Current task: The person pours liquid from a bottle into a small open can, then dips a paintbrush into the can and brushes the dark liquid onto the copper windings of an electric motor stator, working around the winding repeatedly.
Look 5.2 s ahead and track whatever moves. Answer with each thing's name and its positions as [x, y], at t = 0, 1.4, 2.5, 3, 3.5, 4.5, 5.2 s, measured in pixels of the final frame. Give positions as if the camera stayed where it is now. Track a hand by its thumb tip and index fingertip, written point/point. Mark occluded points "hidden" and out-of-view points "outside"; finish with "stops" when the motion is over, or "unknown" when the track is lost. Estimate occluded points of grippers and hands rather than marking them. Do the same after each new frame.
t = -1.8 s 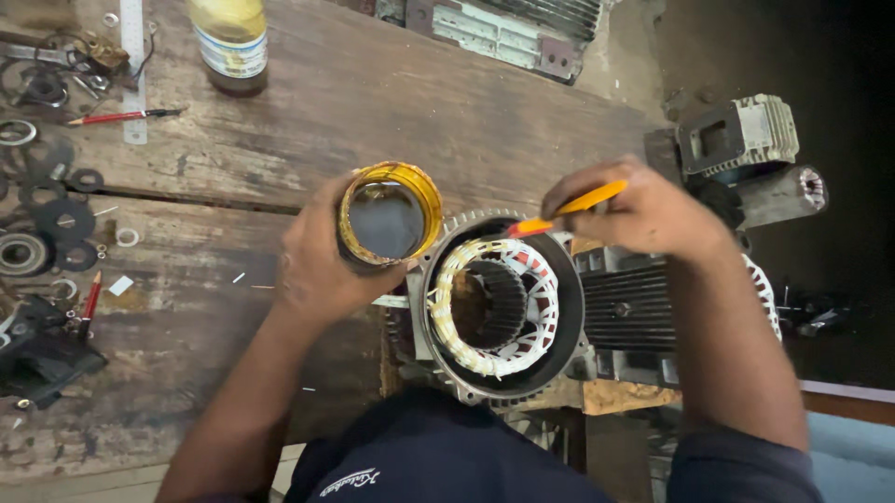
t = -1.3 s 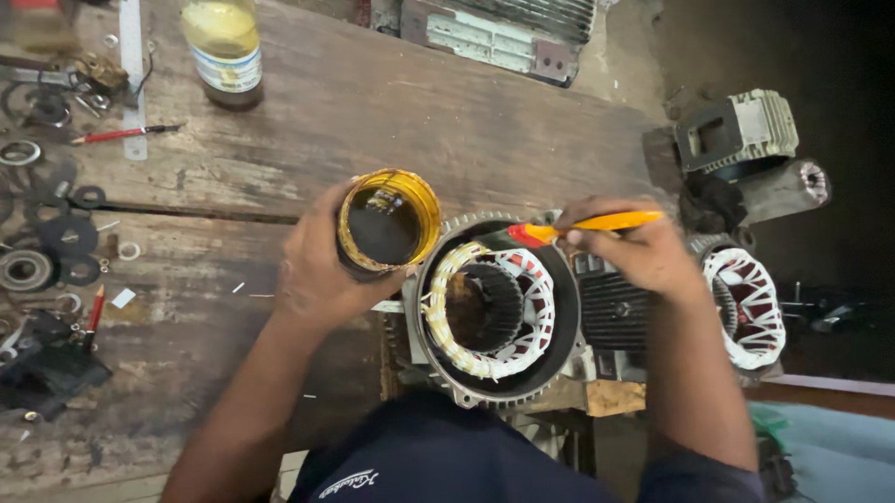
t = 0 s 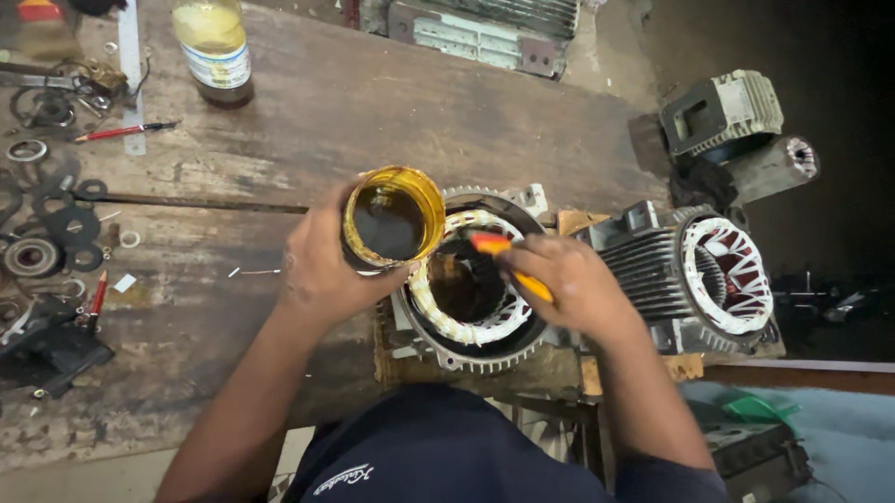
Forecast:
small open yellow-rimmed can: [393, 221] [478, 252] [479, 248] [454, 222] [421, 212] [399, 239] [394, 253]
paintbrush with orange handle and red band: [506, 260] [570, 228] [602, 196] [607, 185] [571, 192] [538, 247] [521, 264]
left hand: [411, 265]/[359, 177] [494, 295]/[457, 206] [489, 290]/[457, 204] [473, 268]/[429, 182] [444, 253]/[391, 171] [420, 282]/[366, 199] [416, 293]/[363, 211]
right hand: [525, 284]/[512, 255] [566, 235]/[564, 216] [618, 177]/[618, 176] [638, 174]/[631, 167] [580, 185]/[576, 183] [542, 262]/[546, 247] [515, 279]/[517, 262]

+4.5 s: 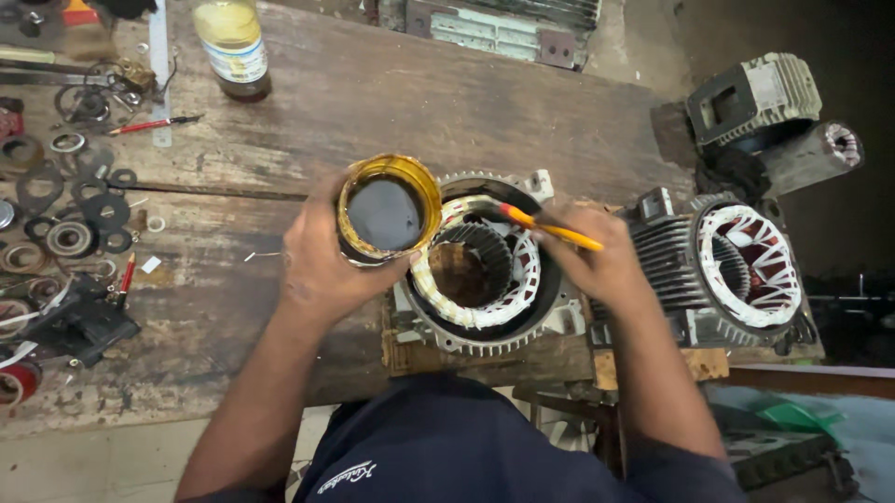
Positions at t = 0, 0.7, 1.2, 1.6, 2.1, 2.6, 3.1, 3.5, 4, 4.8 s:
small open yellow-rimmed can: [389, 211] [382, 223] [385, 228] [385, 230] [385, 240] [397, 241] [446, 241] [485, 259] [503, 227] [512, 200]
paintbrush with orange handle and red band: [534, 224] [517, 240] [518, 243] [510, 244] [512, 236] [524, 228] [517, 229] [531, 231] [727, 146] [583, 149]
left hand: [410, 254]/[355, 170] [406, 264]/[349, 180] [410, 270]/[350, 186] [410, 273]/[353, 190] [413, 278]/[351, 197] [417, 282]/[360, 199] [473, 282]/[415, 202] [508, 293]/[446, 223] [522, 271]/[471, 187] [524, 242]/[486, 153]
right hand: [538, 238]/[543, 223] [511, 257]/[512, 239] [520, 263]/[524, 245] [513, 258]/[519, 240] [516, 251]/[520, 229] [516, 237]/[519, 223] [526, 244]/[522, 226] [527, 246]/[523, 227] [743, 144]/[743, 133] [585, 140]/[580, 140]

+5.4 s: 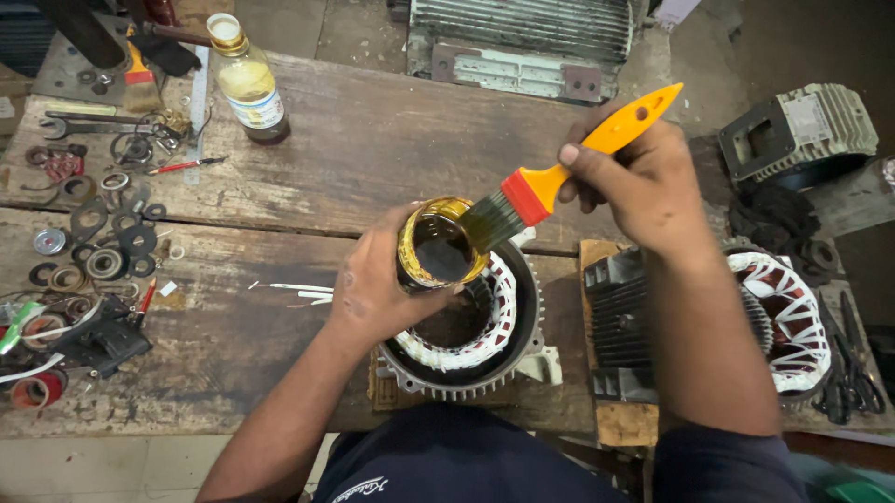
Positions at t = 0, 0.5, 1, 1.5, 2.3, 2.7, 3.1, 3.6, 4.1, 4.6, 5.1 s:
small open yellow-rimmed can: [442, 247] [433, 237] [411, 228] [388, 227] [316, 194] [310, 196] [310, 194] [304, 209] [291, 226] [265, 234] [256, 241]
paintbrush with orange handle and red band: [562, 173] [612, 185] [581, 244] [588, 252] [502, 257] [476, 243] [490, 254] [503, 293] [429, 270] [404, 272] [409, 279]
left hand: [454, 289]/[414, 201] [448, 279]/[402, 191] [434, 271]/[381, 188] [411, 271]/[351, 185] [326, 242]/[293, 151] [325, 246]/[285, 150] [320, 243]/[286, 151] [318, 253]/[281, 160] [301, 275]/[271, 181] [280, 285]/[233, 185] [272, 291]/[222, 191]
right hand: [570, 153]/[571, 152] [643, 162]/[634, 163] [591, 234]/[591, 232] [586, 245]/[591, 249] [514, 262]/[521, 257] [481, 263]/[484, 247] [492, 261]/[498, 244] [502, 301]/[511, 283] [424, 283]/[436, 269] [413, 293]/[412, 264] [423, 299]/[419, 274]

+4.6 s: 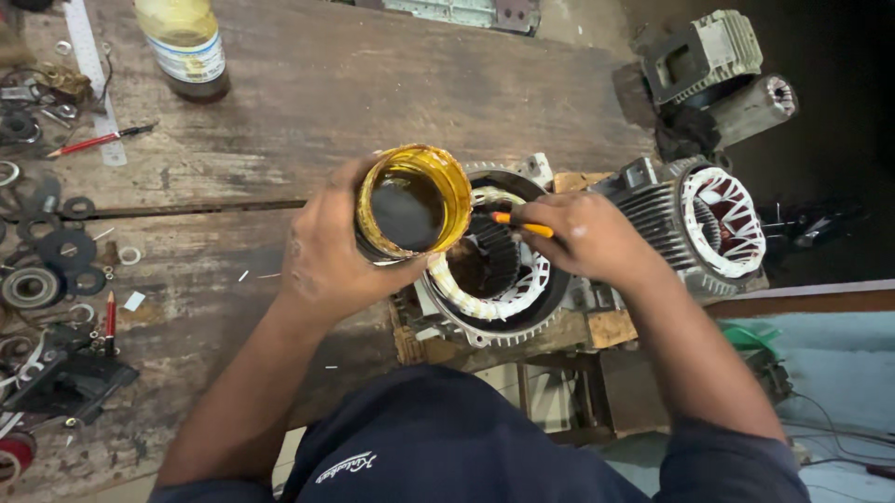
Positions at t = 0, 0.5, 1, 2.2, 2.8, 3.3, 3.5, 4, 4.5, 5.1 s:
small open yellow-rimmed can: [413, 204] [408, 213] [425, 220] [435, 218] [435, 220] [431, 223] [433, 222] [436, 220] [454, 223] [535, 243]
paintbrush with orange handle and red band: [515, 222] [515, 229] [536, 221] [525, 224] [523, 212] [530, 195] [519, 198] [525, 209] [702, 210] [615, 227]
left hand: [431, 254]/[372, 154] [425, 262]/[367, 162] [440, 271]/[390, 168] [445, 265]/[398, 167] [444, 267]/[400, 169] [445, 271]/[399, 173] [446, 270]/[398, 171] [445, 269]/[399, 172] [464, 270]/[428, 175] [540, 285]/[514, 196]
right hand: [528, 240]/[522, 214] [535, 245]/[527, 222] [538, 228]/[550, 219] [516, 240]/[529, 220] [513, 229]/[533, 213] [514, 212]/[534, 192] [515, 214]/[535, 201] [519, 219]/[539, 208] [713, 205]/[711, 195] [614, 228]/[609, 208]

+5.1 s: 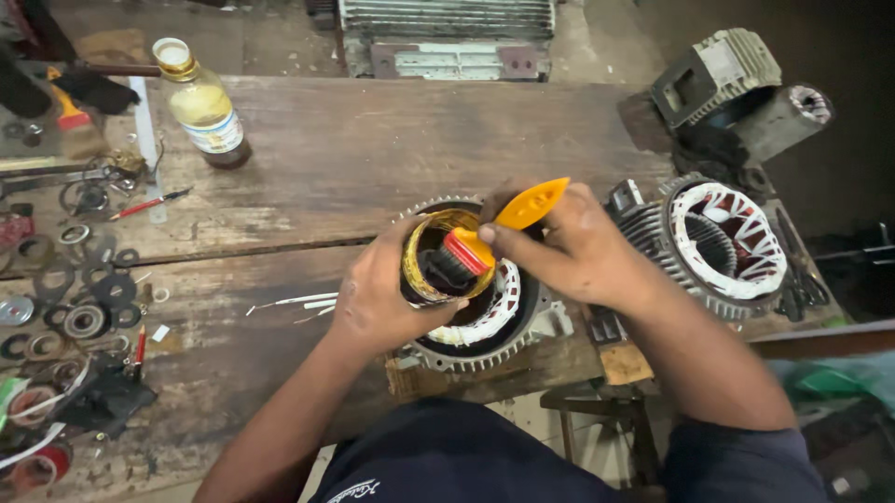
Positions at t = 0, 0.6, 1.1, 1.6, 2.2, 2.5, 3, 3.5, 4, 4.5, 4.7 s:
small open yellow-rimmed can: [447, 258] [504, 256] [522, 260] [495, 254] [470, 248] [452, 242] [439, 235] [439, 226] [444, 222] stops
paintbrush with orange handle and red band: [494, 233] [583, 198] [637, 179] [630, 228] [603, 252] [593, 246] [597, 256] [597, 270] [574, 250] [574, 251] [581, 246]
left hand: [461, 301]/[418, 215] [518, 295]/[477, 218] [536, 296]/[494, 224] [516, 291]/[464, 222] [490, 289]/[441, 213] [475, 282]/[422, 204] [460, 274]/[411, 194] [459, 265]/[411, 189] [465, 259]/[419, 183] [468, 264]/[419, 188] [471, 264]/[422, 191]
right hand: [490, 234]/[489, 215] [587, 182]/[585, 188] [649, 162]/[643, 168] [651, 213]/[641, 211] [613, 246]/[612, 244] [600, 242]/[600, 240] [591, 251]/[596, 243] [586, 271]/[589, 261] [572, 259]/[579, 246] [569, 246]/[569, 244] [576, 243]/[576, 244]

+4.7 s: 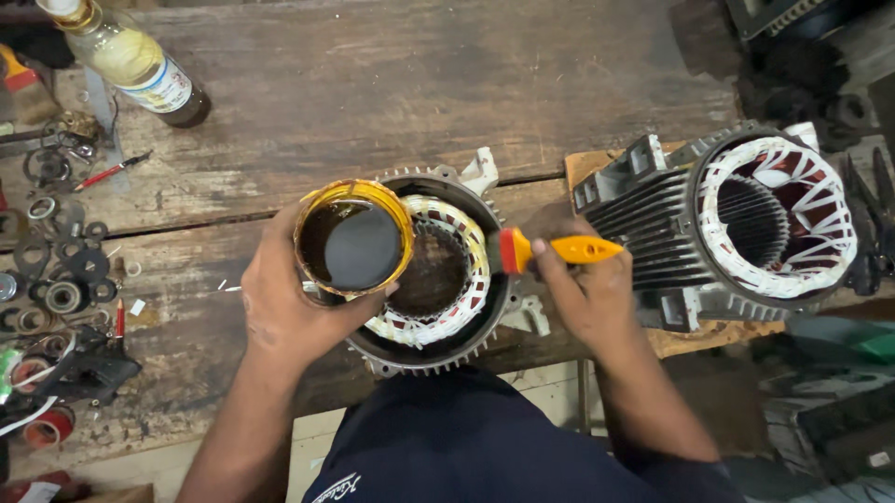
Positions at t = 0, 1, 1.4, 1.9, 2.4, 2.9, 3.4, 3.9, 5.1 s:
small open yellow-rimmed can: [352, 239] [369, 268] [354, 270] [281, 238] [224, 222] [251, 229] [314, 261] [304, 259] [298, 238]
paintbrush with orange handle and red band: [545, 250] [543, 239] [502, 256] [393, 257] [378, 260] [482, 218] [319, 261] [414, 230] [532, 344]
left hand: [391, 281]/[313, 196] [420, 298]/[328, 230] [394, 308]/[302, 231] [306, 288]/[239, 184] [250, 271]/[175, 174] [273, 280]/[208, 178] [317, 314]/[286, 208] [314, 309]/[273, 205] [315, 288]/[263, 181]
right hand: [538, 246]/[541, 246] [543, 233]/[545, 229] [494, 267]/[507, 251] [395, 275]/[406, 249] [374, 282]/[384, 244] [484, 207]/[494, 193] [310, 260]/[326, 239] [424, 216]/[429, 209] [556, 353]/[559, 335]

